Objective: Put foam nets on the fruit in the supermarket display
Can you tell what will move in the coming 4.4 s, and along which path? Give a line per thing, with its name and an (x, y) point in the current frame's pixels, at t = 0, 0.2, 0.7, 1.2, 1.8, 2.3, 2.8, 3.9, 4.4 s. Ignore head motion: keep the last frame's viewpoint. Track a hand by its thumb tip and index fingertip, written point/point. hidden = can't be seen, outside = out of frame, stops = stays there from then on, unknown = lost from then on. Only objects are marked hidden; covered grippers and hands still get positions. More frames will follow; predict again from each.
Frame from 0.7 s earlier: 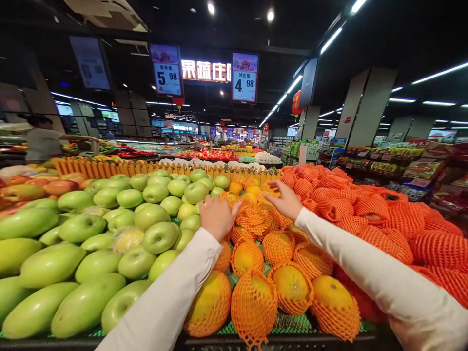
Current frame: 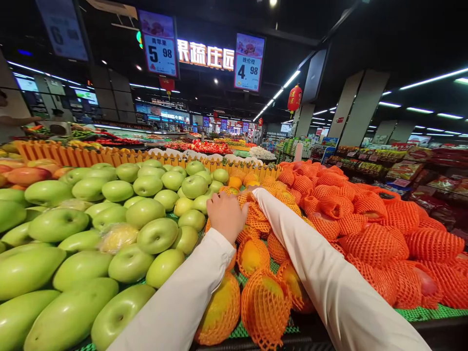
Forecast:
orange with dark spots: hidden hidden (247, 188) (283, 161) (280, 222) (274, 222) (267, 229) (272, 232) (268, 229)
orange foam net: hidden hidden hidden hidden (245, 205) (244, 207) (254, 194) (274, 215) (266, 225)
left hand: (246, 203)/(230, 203) (246, 203)/(230, 204) (248, 208)/(232, 204) (243, 191)/(241, 193) (242, 186)/(238, 188) (242, 184)/(238, 187) (240, 178)/(236, 178) (270, 193)/(267, 201) (260, 209)/(255, 207)

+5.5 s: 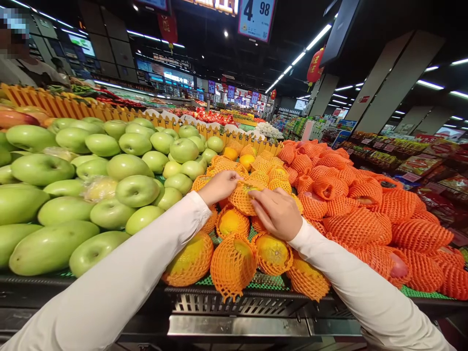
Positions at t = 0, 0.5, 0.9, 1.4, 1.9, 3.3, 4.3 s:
orange with dark spots: (247, 197) (247, 195) (252, 196) (258, 182) (253, 179) (262, 190) (270, 182)
orange foam net: (247, 195) (245, 194) (252, 194) (269, 174) (267, 173) (268, 184) (271, 175)
left hand: (239, 184)/(242, 184) (231, 186)/(238, 186) (245, 178)/(244, 183) (264, 203)/(258, 166) (260, 196)/(250, 160) (252, 175)/(259, 167) (250, 182)/(252, 175)
right hand: (253, 203)/(247, 197) (245, 203)/(247, 191) (244, 205)/(255, 183) (268, 183)/(275, 172) (272, 183)/(270, 183) (250, 208)/(271, 175) (284, 174)/(279, 166)

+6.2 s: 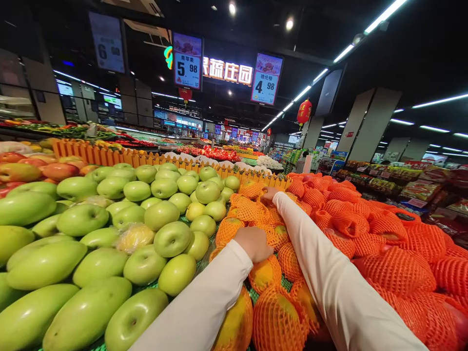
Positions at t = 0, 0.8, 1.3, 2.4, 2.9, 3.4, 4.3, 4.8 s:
orange: hidden (283, 184) (287, 151) (258, 213) (259, 211) (281, 216) (290, 223) (290, 216)
orange foam net: hidden hidden hidden (275, 195) (281, 184) (290, 219) (294, 222) (293, 216)
left hand: (271, 248)/(260, 243) (271, 248)/(260, 246) (267, 205)/(255, 193) (265, 212)/(247, 208) (267, 206)/(250, 202) (288, 230)/(280, 199) (275, 231)/(302, 203) (293, 235)/(292, 196)
right hand: (263, 198)/(262, 189) (276, 182)/(291, 180) (286, 140)/(284, 153) (271, 202)/(273, 200) (286, 187)/(286, 179) (291, 222)/(290, 212) (305, 224)/(294, 223) (308, 211)/(287, 205)

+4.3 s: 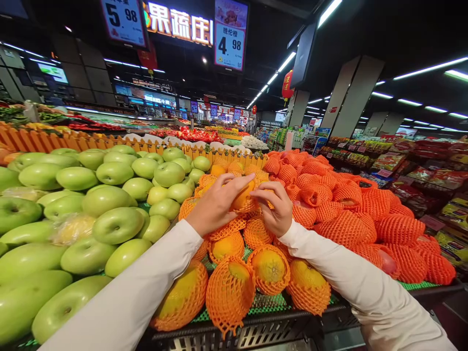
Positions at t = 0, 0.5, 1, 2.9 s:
orange: (245, 197) (247, 191) (251, 188) hidden
left hand: (234, 206)/(256, 176) (250, 209)/(245, 169) (243, 191)/(240, 181) (243, 221)/(236, 212)
right hand: (259, 197)/(247, 196) (262, 184)/(248, 180) (264, 184)/(255, 179) (245, 185)/(245, 172)

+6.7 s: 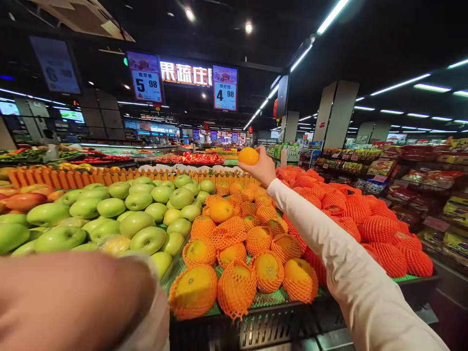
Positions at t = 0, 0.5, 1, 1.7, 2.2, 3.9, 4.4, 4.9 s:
orange: (249, 157) (242, 215) (255, 210) (243, 228) (242, 229) (242, 225) (233, 233) (232, 234)
orange foam net: (230, 232) (229, 235) (227, 213) (214, 192) (216, 195) hidden (236, 231) (236, 232)
right hand: (236, 164)/(253, 151) (236, 224)/(246, 206) (242, 217)/(254, 202) (237, 242)/(235, 215) (236, 244)/(235, 217) unknown

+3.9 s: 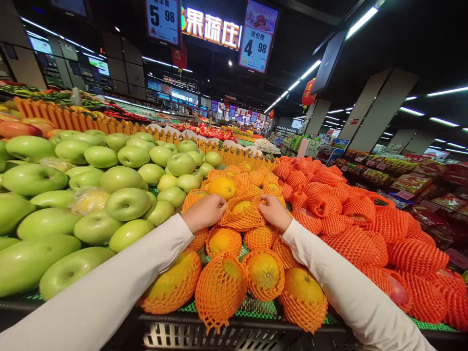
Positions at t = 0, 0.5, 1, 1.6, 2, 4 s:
orange: (243, 211) (232, 217) (231, 218) (240, 196) (238, 202) (212, 214)
orange foam net: hidden (236, 218) (235, 219) (249, 196) (246, 202) (227, 216)

